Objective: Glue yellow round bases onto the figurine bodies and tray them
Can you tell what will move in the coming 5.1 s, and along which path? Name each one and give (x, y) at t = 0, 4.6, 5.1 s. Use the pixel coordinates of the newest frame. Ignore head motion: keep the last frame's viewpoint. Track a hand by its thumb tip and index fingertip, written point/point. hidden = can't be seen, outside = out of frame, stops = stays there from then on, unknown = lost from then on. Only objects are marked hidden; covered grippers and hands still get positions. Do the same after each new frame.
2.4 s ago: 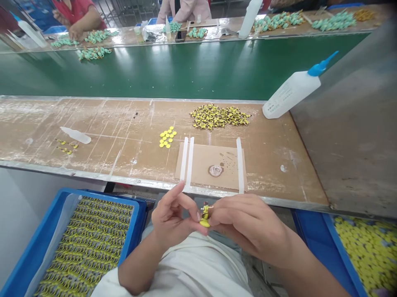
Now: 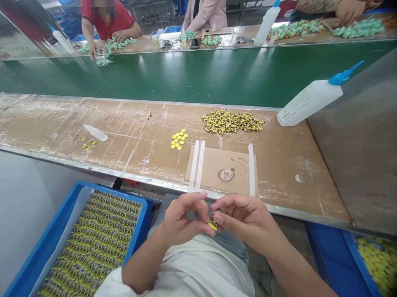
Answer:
right hand: (215, 215)/(210, 212) (237, 147)/(236, 146) (220, 133)/(222, 132)

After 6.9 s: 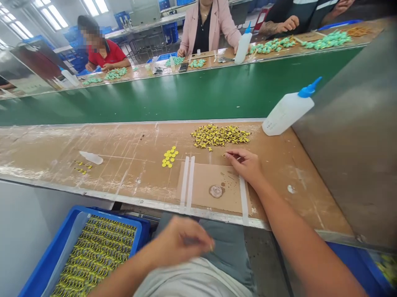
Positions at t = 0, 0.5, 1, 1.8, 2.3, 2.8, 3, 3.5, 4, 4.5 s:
yellow round base: hidden hidden hidden (190, 183) (188, 182) (188, 182) (188, 183) (188, 185) (199, 196) (204, 206)
yellow-black figurine body: (226, 155) (232, 162) (233, 168) (216, 188) (217, 188) (214, 189) (213, 189) (219, 185) (226, 192) (210, 206)
right hand: (227, 154)/(227, 153) (232, 164)/(229, 164) (233, 168)/(232, 167) (220, 188)/(217, 188) (221, 187)/(219, 186) (220, 188)/(213, 186) (219, 188)/(211, 186) (223, 185)/(222, 183) (229, 189)/(231, 181) (217, 208)/(216, 203)

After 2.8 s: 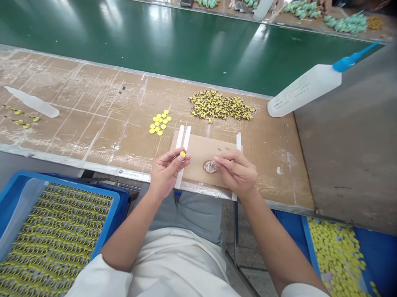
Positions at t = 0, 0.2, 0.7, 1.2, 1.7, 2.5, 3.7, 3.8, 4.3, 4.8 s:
yellow round base: (183, 153) (183, 154) (183, 156) (199, 170) (208, 183) (208, 185) (208, 188) (209, 190) (210, 196) (212, 212)
yellow-black figurine body: (214, 163) (213, 164) (221, 160) (239, 167) (222, 184) (217, 186) (215, 190) (216, 191) (218, 198) (216, 205)
left hand: (184, 157)/(183, 149) (183, 157)/(182, 149) (183, 160)/(182, 152) (200, 175)/(199, 163) (206, 183)/(210, 176) (208, 186)/(214, 178) (210, 190)/(211, 179) (211, 190)/(211, 181) (211, 198)/(212, 189) (215, 218)/(208, 199)
right hand: (219, 163)/(214, 160) (218, 163)/(212, 160) (224, 160)/(225, 157) (246, 165)/(246, 156) (229, 186)/(234, 182) (224, 185)/(227, 185) (221, 189)/(225, 190) (220, 190)/(224, 192) (221, 195)/(222, 194) (223, 209)/(221, 201)

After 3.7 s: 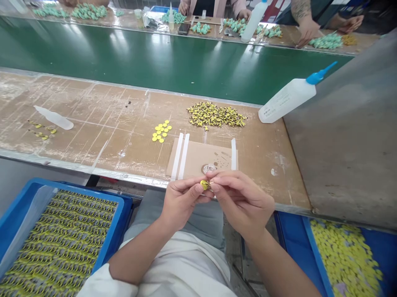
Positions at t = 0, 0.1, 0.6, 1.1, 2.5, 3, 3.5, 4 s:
yellow round base: (203, 185) (204, 186) (204, 191) (205, 202) (212, 216) (210, 217) (212, 217) (210, 224)
yellow-black figurine body: (209, 185) (209, 186) (210, 190) (209, 197) (212, 205) (210, 205) (212, 206) (211, 211)
left hand: (205, 185)/(206, 178) (205, 186)/(206, 179) (205, 191)/(207, 186) (208, 206)/(203, 193) (210, 221)/(192, 185) (210, 220)/(195, 184) (208, 220)/(197, 179) (204, 227)/(194, 186)
right hand: (215, 185)/(216, 184) (214, 186)/(215, 185) (213, 189)/(213, 186) (214, 199)/(213, 192) (223, 221)/(226, 222) (226, 214)/(221, 221) (223, 218)/(223, 229) (220, 230)/(227, 226)

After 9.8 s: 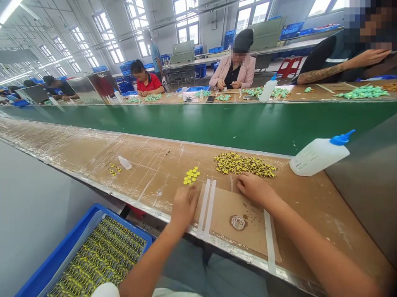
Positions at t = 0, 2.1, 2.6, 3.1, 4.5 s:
yellow-black figurine body: hidden (249, 193) (250, 193) (251, 194) (240, 219)
right hand: (241, 183)/(239, 185) (247, 194)/(245, 190) (248, 194)/(246, 191) (248, 194)/(246, 191) (242, 218)/(242, 217)

